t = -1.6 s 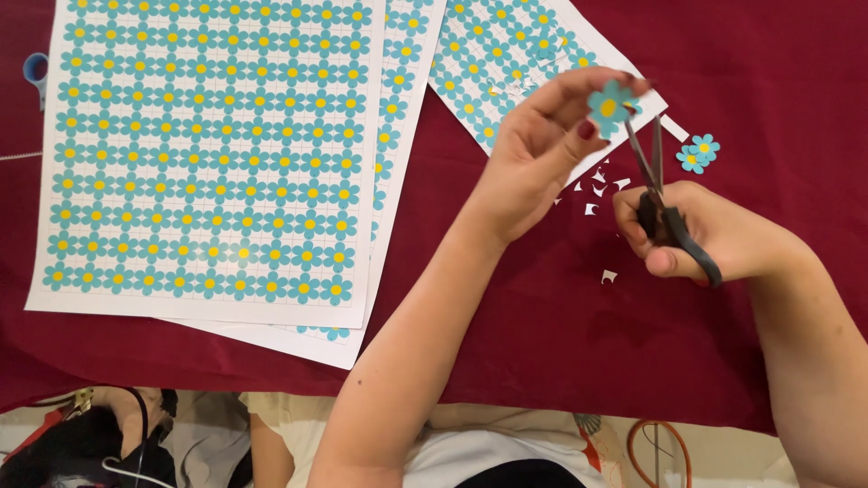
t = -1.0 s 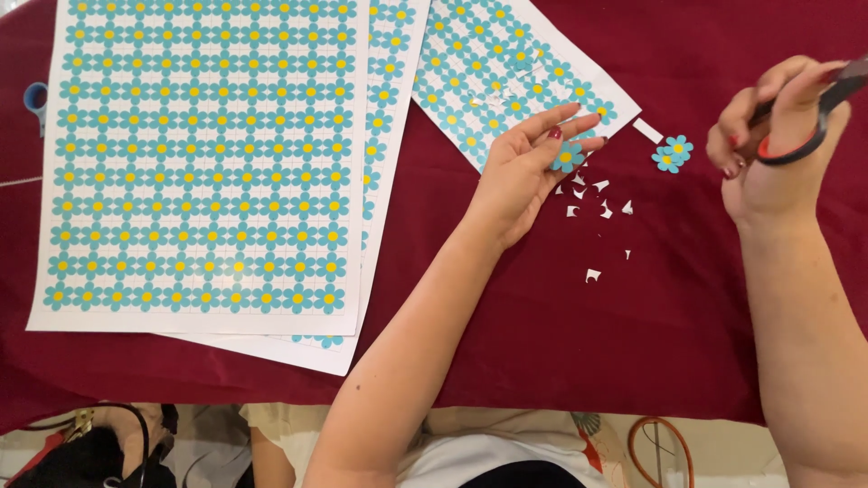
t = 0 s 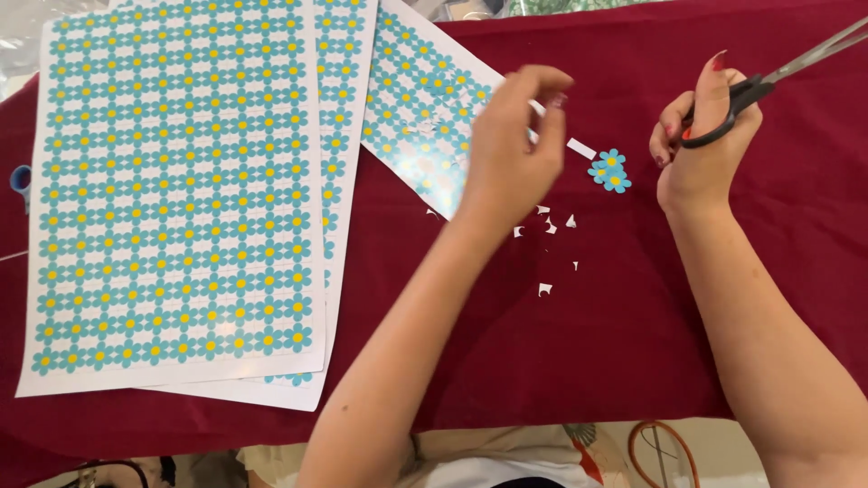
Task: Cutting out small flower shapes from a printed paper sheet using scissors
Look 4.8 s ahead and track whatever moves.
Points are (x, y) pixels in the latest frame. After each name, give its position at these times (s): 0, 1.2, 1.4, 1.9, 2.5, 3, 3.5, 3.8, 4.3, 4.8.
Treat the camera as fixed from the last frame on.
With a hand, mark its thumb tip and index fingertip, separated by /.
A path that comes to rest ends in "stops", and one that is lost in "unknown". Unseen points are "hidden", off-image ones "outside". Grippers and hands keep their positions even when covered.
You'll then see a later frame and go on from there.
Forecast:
black-handled scissors: (753, 89) (702, 93) (697, 93) (703, 95) (692, 102) (689, 103) (675, 102) (657, 111) (625, 120) (631, 118)
narrow flower-printed paper sheet: (427, 106) (427, 106) (427, 106) (427, 106) (427, 106) (429, 103) (440, 121) stops
left hand: (557, 110)/(571, 87) (521, 194)/(497, 139) (479, 117)/(415, 83) (500, 114)/(427, 83) (540, 122)/(514, 97) (556, 159)/(563, 131) (427, 113)/(443, 92) (501, 153)/(458, 73) (582, 225)/(548, 111) (578, 206)/(543, 117)
right hand: (723, 54)/(700, 113) (654, 77)/(655, 110) (648, 77)/(652, 110) (648, 80)/(655, 110) (638, 89)/(644, 112) (631, 90)/(641, 112) (618, 91)/(632, 115) (591, 115)/(614, 126) (572, 133)/(594, 136) (576, 130)/(596, 136)

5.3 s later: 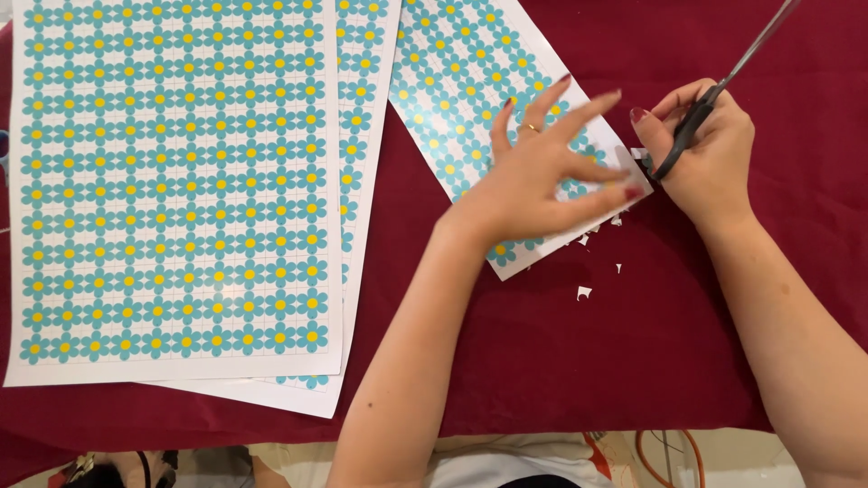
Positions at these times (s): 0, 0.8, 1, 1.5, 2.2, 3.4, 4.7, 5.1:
black-handled scissors: (703, 106) (688, 114) (664, 117) (661, 118) (660, 115) (668, 114) (635, 151) (690, 103)
narrow flower-printed paper sheet: (495, 115) (504, 99) (506, 99) (506, 99) (506, 99) (510, 109) (522, 100) (517, 87)
left hand: (630, 195)/(630, 200) (516, 132)/(486, 48) (537, 175)/(504, 58) (541, 154)/(514, 58) (625, 254)/(593, 129) (608, 206)/(618, 220) (528, 133)/(486, 75) (486, 109)/(431, 72)
right hand: (639, 113)/(660, 124) (628, 128)/(647, 125) (613, 140)/(642, 134) (616, 139)/(641, 136) (621, 139)/(640, 132) (629, 142)/(644, 132) (591, 199)/(630, 163) (622, 120)/(658, 120)

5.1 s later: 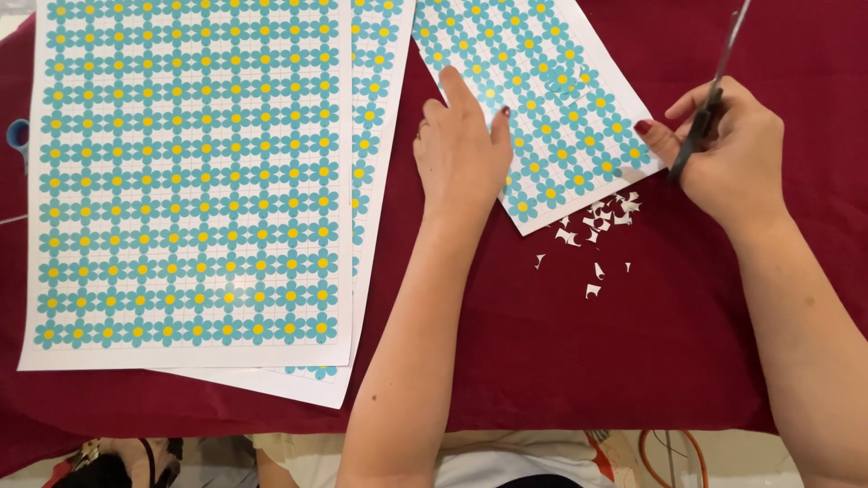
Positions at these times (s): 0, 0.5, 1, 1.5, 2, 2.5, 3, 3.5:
black-handled scissors: (707, 108) (648, 128) (650, 130) (654, 128) (652, 129) (665, 137) (627, 179) (621, 178)
blue paper flower cutout: (563, 80) (560, 93) (557, 105) (555, 117) (559, 111) (556, 94) (567, 102) (593, 123)
left hand: (501, 111)/(447, 74) (570, 137)/(581, 80) (555, 136)/(552, 76) (547, 131)/(557, 127) (552, 118)/(561, 116) (558, 100)/(570, 83) (559, 104)/(566, 88) (578, 127)/(578, 105)
right hand: (637, 124)/(674, 124) (610, 163)/(633, 138) (607, 166)/(638, 137) (611, 163)/(641, 135) (606, 165)/(633, 139) (610, 174)/(618, 172) (603, 208)/(628, 224) (600, 196)/(602, 229)

